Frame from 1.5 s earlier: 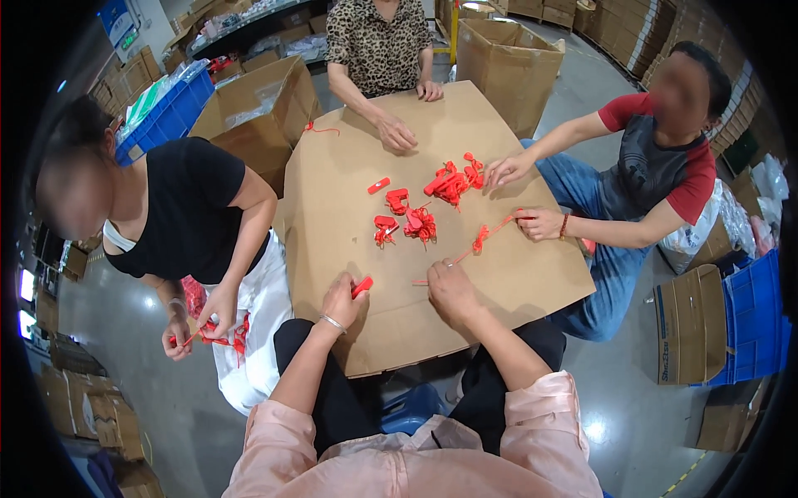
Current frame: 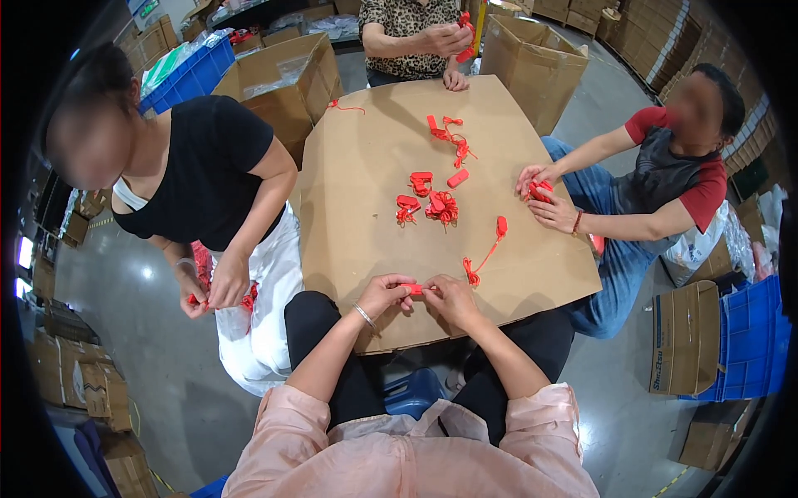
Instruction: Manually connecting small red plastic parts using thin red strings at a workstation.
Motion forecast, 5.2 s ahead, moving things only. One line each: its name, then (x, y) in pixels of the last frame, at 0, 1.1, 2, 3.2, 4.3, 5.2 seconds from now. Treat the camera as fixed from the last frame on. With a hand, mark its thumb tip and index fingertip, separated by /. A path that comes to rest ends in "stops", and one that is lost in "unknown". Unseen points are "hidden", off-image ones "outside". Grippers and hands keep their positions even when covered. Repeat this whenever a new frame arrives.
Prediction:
red plastic tag: (413, 289) (411, 279) (435, 279) (424, 292) (424, 268) (429, 293)
red string with bow and charm: (471, 271) (469, 271) (411, 316) (399, 321) (425, 308) (426, 313)
left hand: (407, 287)/(414, 283) (412, 282)/(417, 273) (421, 272)/(431, 272) (426, 298)/(428, 299) (423, 272)/(425, 274) (427, 286)/(427, 286)
right hand: (426, 292)/(429, 290) (420, 296)/(428, 290) (465, 254)/(461, 256) (438, 267)/(432, 271) (433, 279)/(432, 274) (434, 285)/(431, 283)

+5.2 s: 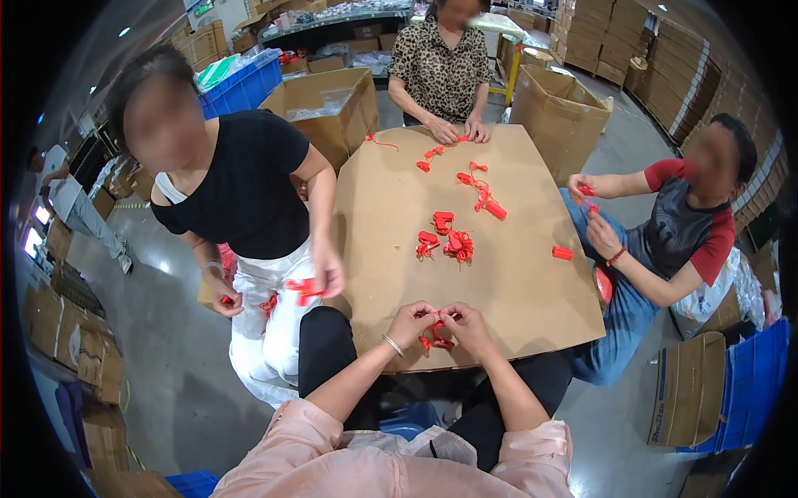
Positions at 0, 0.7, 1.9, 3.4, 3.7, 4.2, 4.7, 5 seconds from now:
red plastic tag: (438, 324) (438, 325) (451, 303) (448, 319) (445, 316) (438, 322) (427, 256) (417, 248)
red string with bow and charm: (433, 342) (430, 343) (430, 323) (427, 328) (428, 331) (426, 327) (423, 260) (413, 252)
left hand: (437, 317)/(437, 317) (435, 313)/(437, 319) (427, 322)/(431, 322) (424, 320)/(422, 322) (427, 326)/(423, 328) (432, 320)/(430, 321) (412, 263)/(414, 259) (407, 299)/(404, 286)
right hand: (443, 317)/(440, 315) (444, 312)/(442, 312) (467, 297)/(461, 295) (447, 311)/(450, 312) (446, 312)/(447, 308) (444, 314)/(442, 315) (436, 316)/(436, 311) (442, 314)/(444, 310)

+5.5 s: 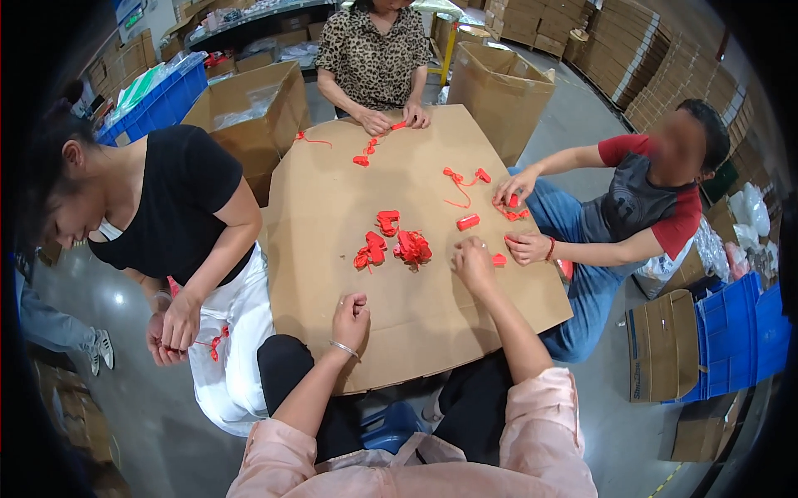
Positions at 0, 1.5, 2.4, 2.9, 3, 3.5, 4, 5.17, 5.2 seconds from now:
red plastic tag: (499, 258) (498, 261) (466, 242) (441, 246) (437, 253) (378, 315) (362, 348) stops
red plastic tag: (499, 264) (503, 266) (472, 257) (470, 259) (471, 254) (468, 224) stops
red string with bow and charm: hidden hidden (416, 314) (431, 313) (428, 314) (434, 256) (412, 315) (403, 310) (406, 312)
left hand: (364, 310)/(362, 300) (490, 267)/(492, 259) (467, 253)/(461, 248) (448, 259)/(446, 257) (439, 262)/(442, 262) (376, 320)/(382, 325) (358, 347)/(365, 340) (368, 348)/(374, 346) (368, 350)/(373, 346)
right hand: (460, 255)/(460, 250) (401, 358)/(400, 349) (458, 281)/(459, 277) (456, 271)/(457, 278) (456, 263)/(458, 271) (436, 290)/(433, 292) (379, 346)/(373, 334) (385, 361)/(376, 321) (385, 364)/(377, 320)

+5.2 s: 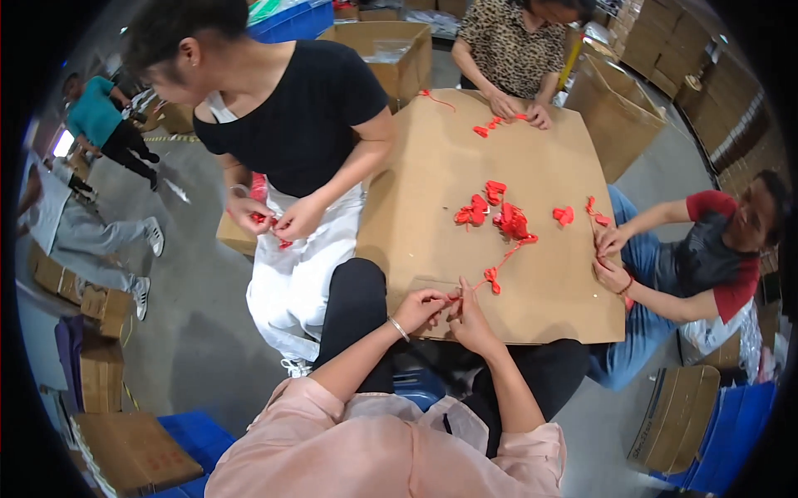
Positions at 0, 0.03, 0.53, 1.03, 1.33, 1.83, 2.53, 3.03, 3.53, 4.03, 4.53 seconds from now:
red plastic tag: (443, 300) (443, 302) (448, 295) (453, 299) (457, 308) (453, 305) (452, 313) (451, 315) (454, 320) (455, 325) (456, 326)
left hand: (446, 303)/(451, 303) (446, 304)/(451, 303) (450, 311)/(451, 303) (450, 305)/(454, 311) (453, 312)/(456, 319) (447, 313)/(450, 308) (450, 317)/(453, 304) (450, 319)/(453, 304) (450, 325)/(456, 309) stops
right hand: (458, 321)/(465, 280) (457, 323)/(466, 280) (455, 323)/(466, 281) (468, 313)/(474, 278) (467, 309)/(469, 287) (471, 309)/(472, 305) (466, 313)/(469, 312) (467, 320)/(465, 313) (467, 321)/(468, 316) (466, 325)/(465, 322) (463, 327)/(463, 325)

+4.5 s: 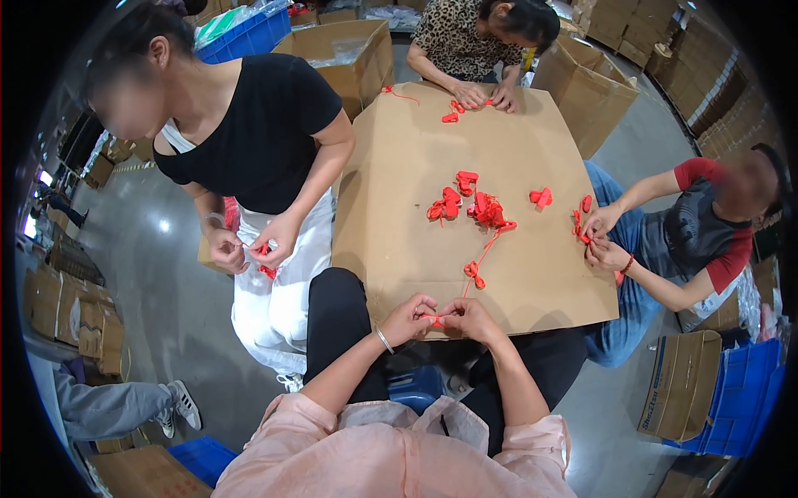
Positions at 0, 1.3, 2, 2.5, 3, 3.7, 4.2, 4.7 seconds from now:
red plastic tag: (435, 320) (439, 280) (471, 290) (463, 284) (462, 285) (462, 267) (461, 281) (460, 290)
red string with bow and charm: (474, 275) (478, 264) (484, 301) (471, 283) (442, 310) (446, 306) stops
left hand: (432, 320)/(434, 307) (442, 285)/(448, 275) (472, 287)/(479, 282) (449, 278)/(439, 282) (460, 291)/(460, 299) (452, 268)/(457, 273) (456, 279)/(458, 280) (455, 280)/(458, 281)
right hand: (442, 320)/(442, 318) (444, 308)/(447, 306) (495, 284)/(487, 285) (493, 278)/(489, 276) (471, 286)/(469, 282) (463, 283)/(456, 280) (466, 287)/(469, 281) (467, 288)/(471, 284)

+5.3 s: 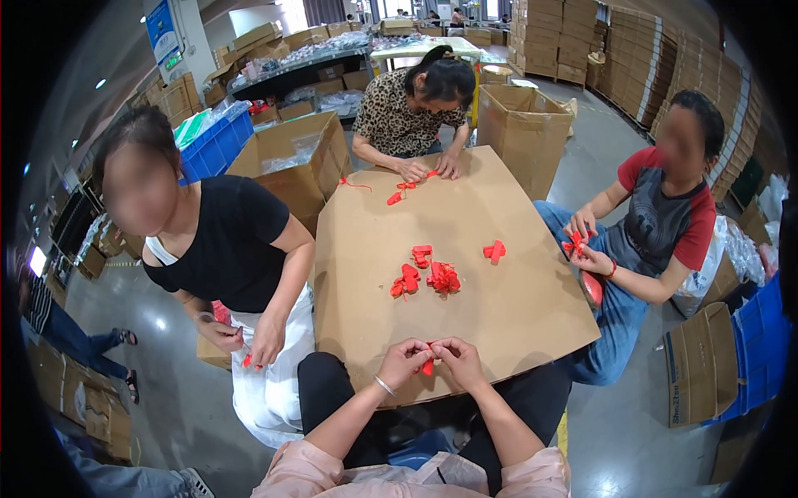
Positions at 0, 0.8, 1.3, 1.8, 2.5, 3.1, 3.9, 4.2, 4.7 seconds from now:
red plastic tag: (428, 365) (425, 366) (426, 367) (423, 362) (427, 367) (421, 367) (425, 358) (418, 352) (430, 336)
red string with bow and charm: (420, 362) (418, 362) (412, 371) (409, 373) (409, 376) (407, 373) (400, 377) (399, 376) (421, 365)
left hand: (430, 351)/(430, 350) (426, 353)/(426, 351) (423, 353)/(424, 353) (421, 347)/(423, 349) (426, 353)/(427, 354) (425, 345)/(429, 353) (414, 348)/(417, 351) (405, 341)/(410, 345) (416, 355)/(426, 356)

